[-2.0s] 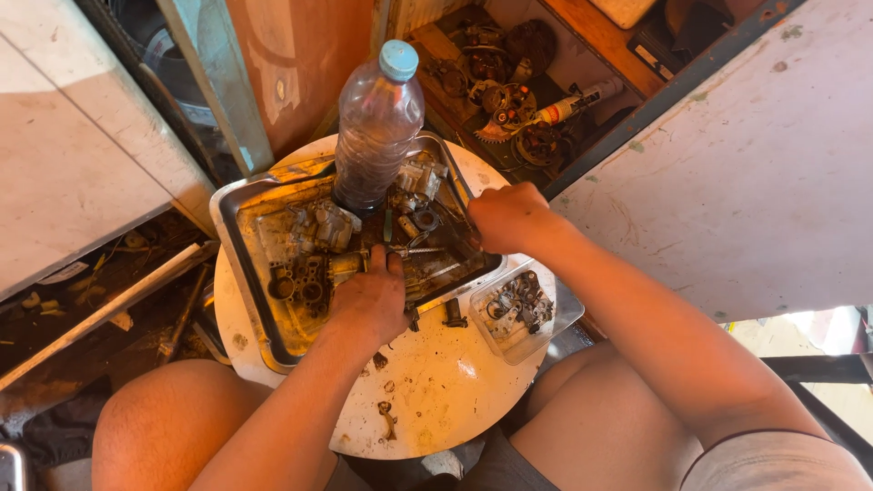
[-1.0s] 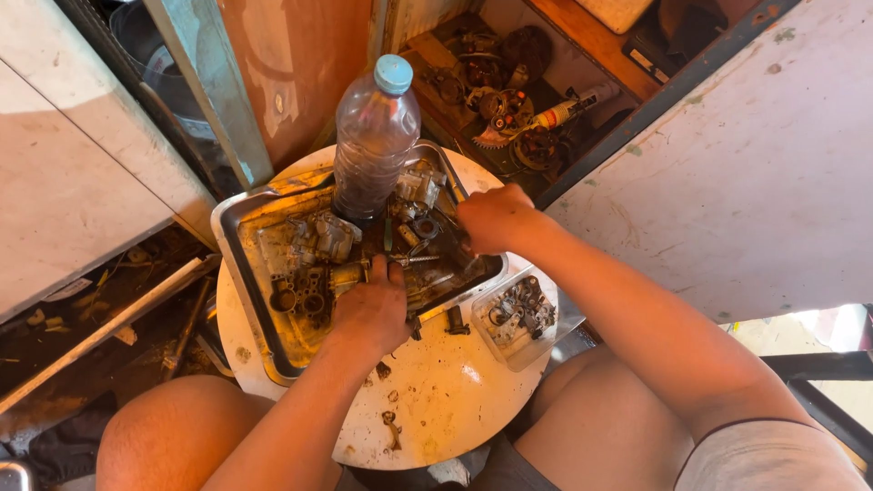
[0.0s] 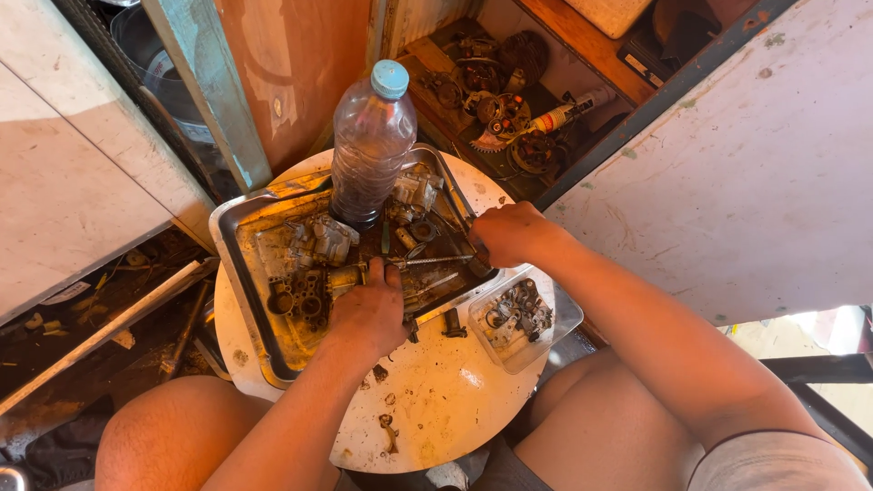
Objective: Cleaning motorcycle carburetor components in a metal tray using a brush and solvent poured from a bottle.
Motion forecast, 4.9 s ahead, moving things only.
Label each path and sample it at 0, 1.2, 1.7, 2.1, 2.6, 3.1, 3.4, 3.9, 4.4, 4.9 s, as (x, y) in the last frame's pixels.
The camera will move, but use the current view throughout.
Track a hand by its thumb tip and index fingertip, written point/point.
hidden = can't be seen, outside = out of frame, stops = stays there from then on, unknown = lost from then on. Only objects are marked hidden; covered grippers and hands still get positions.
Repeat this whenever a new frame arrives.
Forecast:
orange-handled paintbrush: (477, 245) (459, 252) (459, 254) (452, 247) (462, 250) (462, 246) (473, 246) (479, 249) (456, 260) (455, 255)
left hand: (403, 326)/(390, 270) (408, 327)/(389, 272) (408, 326)/(391, 271) (408, 327)/(391, 272) (410, 330)/(391, 275) (410, 330)/(389, 274) (409, 329)/(390, 273) (407, 334)/(391, 273) (404, 344)/(388, 274) (401, 343)/(387, 273)
right hand: (496, 256)/(487, 249) (481, 254)/(482, 255) (478, 257)/(482, 253) (472, 249)/(477, 246) (481, 248)/(481, 244) (474, 249)/(470, 240) (489, 245)/(488, 237) (492, 240)/(489, 242) (466, 256)/(462, 251) (466, 247)/(466, 245)

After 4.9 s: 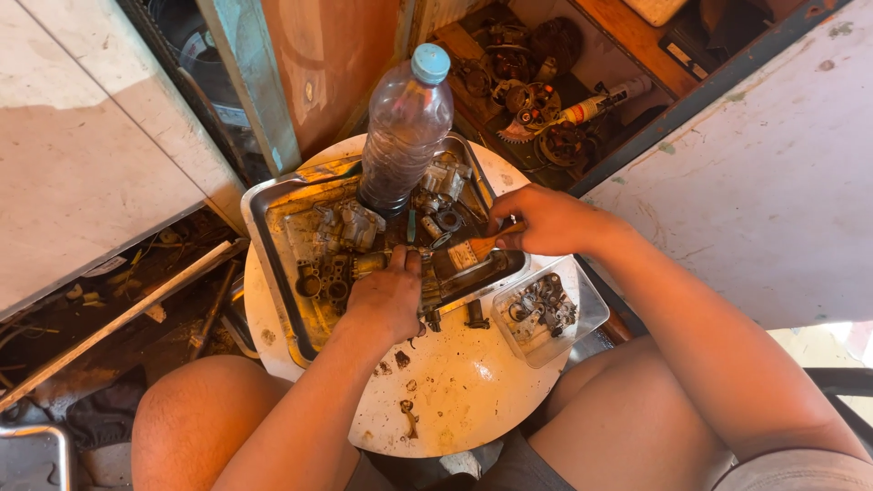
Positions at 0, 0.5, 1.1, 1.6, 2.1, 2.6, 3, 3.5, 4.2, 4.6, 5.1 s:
orange-handled paintbrush: (483, 247) (509, 218) (597, 166) (591, 106) (562, 133) (595, 247) (524, 281) (557, 221) (481, 230) (473, 235) (473, 235)
clear plastic bottle with blue cap: (405, 134) (405, 134) (405, 134) (405, 134) (405, 134) (405, 134) (405, 134) (405, 134) (405, 134) (405, 134) (500, 57)
dirty metal carburetor body: (421, 289) (427, 291) (481, 268) (413, 243) (428, 236) (417, 241) (434, 242) (403, 224) (369, 218) (303, 199) (310, 209)
left hand: (424, 332)/(412, 261) (432, 320)/(425, 259) (493, 313)/(470, 247) (476, 272)/(392, 218) (462, 274)/(434, 200) (446, 295)/(419, 216) (473, 288)/(431, 213) (439, 267)/(393, 204) (408, 256)/(361, 192) (346, 220)/(285, 181) (355, 243)/(293, 183)
right hand: (495, 238)/(494, 237) (521, 202)/(518, 189) (631, 106)/(604, 121) (654, 55)/(614, 73) (601, 167)/(596, 130) (634, 244)/(622, 215) (509, 283)/(523, 255) (576, 222)/(574, 204) (502, 193)/(510, 201) (407, 182)/(438, 109) (451, 140)/(481, 63)

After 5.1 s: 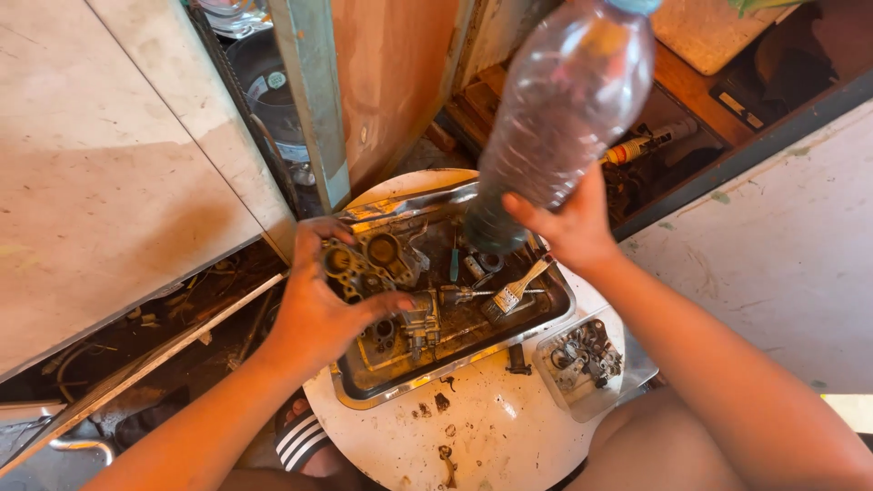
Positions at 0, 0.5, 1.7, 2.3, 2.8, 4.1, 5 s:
clear plastic bottle with blue cap: (557, 123) (597, 265) (638, 250) (632, 256) (572, 223) (525, 155) (456, 176)
dirty metal carburetor body: (366, 266) (435, 304) (423, 314) (421, 314) (424, 311) (418, 309) (427, 335)
left hand: (408, 300)/(351, 240) (464, 334)/(429, 282) (460, 361)/(417, 294) (454, 364)/(415, 292) (458, 364)/(420, 288) (461, 328)/(422, 295) (465, 362)/(424, 320)
right hand: (506, 202)/(537, 128) (609, 300)/(603, 218) (625, 259)/(585, 222) (616, 289)/(601, 223) (567, 278)/(584, 213) (487, 217)/(519, 160) (459, 240)/(476, 163)

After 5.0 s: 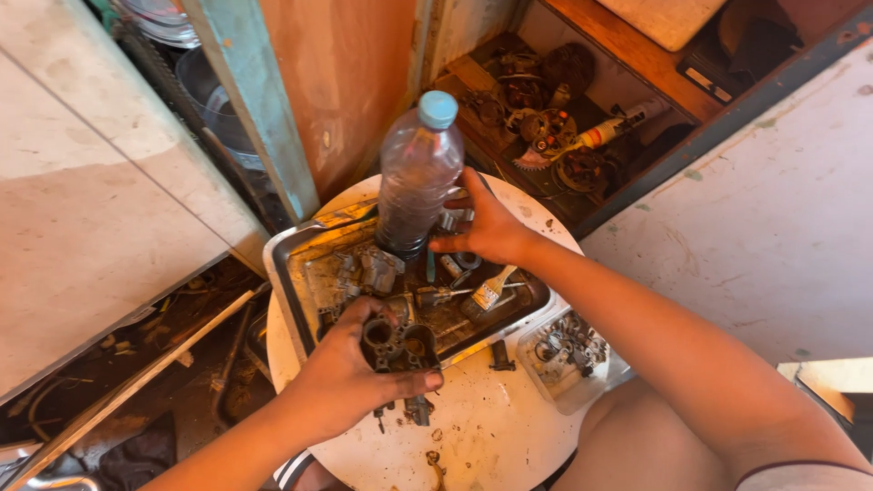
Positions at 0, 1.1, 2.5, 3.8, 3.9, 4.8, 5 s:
orange-handled paintbrush: (496, 284) (535, 273) (487, 366) (490, 357) (493, 342) (550, 203) (551, 193)
dirty metal carburetor body: (398, 349) (405, 354) (412, 359) (407, 347) (408, 344) (458, 324) (477, 318)
left hand: (438, 375)/(395, 333) (447, 384)/(397, 342) (446, 396)/(408, 340) (452, 373)/(415, 327) (451, 369)/(412, 314) (449, 323)/(475, 314) (435, 335)/(477, 323)
right hand: (430, 245)/(444, 164) (583, 291)/(578, 267) (490, 400)/(457, 375) (518, 392)/(505, 364) (511, 375)/(510, 350) (572, 205)/(574, 194) (568, 192)/(571, 184)

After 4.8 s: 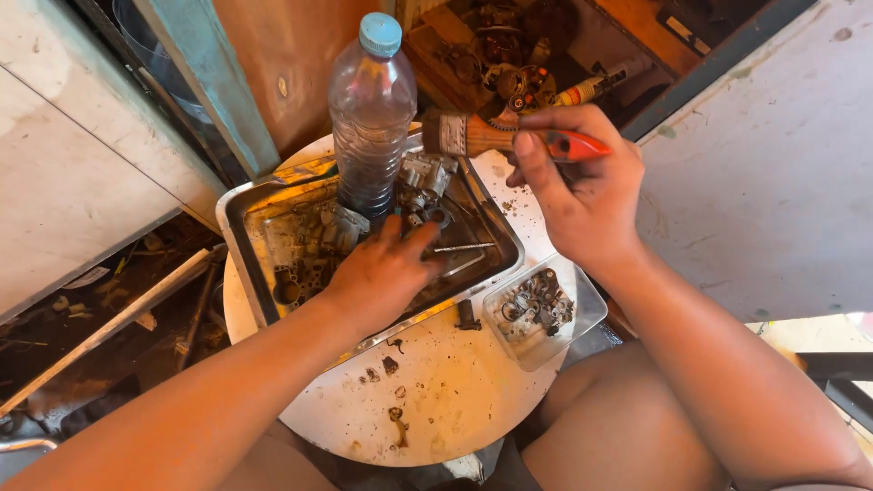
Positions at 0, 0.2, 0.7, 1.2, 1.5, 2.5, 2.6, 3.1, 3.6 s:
orange-handled paintbrush: (502, 138) (503, 128) (507, 124) (498, 135) (493, 188) hidden hidden hidden hidden
dirty metal carburetor body: (420, 280) (441, 275) (463, 271) (453, 271) (448, 267) (399, 219) (397, 217) (398, 214) (403, 225)
left hand: (410, 279)/(438, 270) (397, 291)/(441, 279) (410, 306)/(465, 289) (467, 335)/(463, 244) (468, 357)/(446, 250) (437, 259)/(381, 182) (431, 252)/(376, 180) (426, 250)/(379, 190) (428, 275)/(375, 179)
right hand: (523, 139)/(528, 130) (521, 126)/(525, 118) (520, 119)/(527, 113) (509, 126)/(517, 122) (471, 209)/(479, 196) (421, 237)/(422, 199) (439, 240)/(415, 205) (437, 263)/(408, 195) (478, 240)/(438, 208)

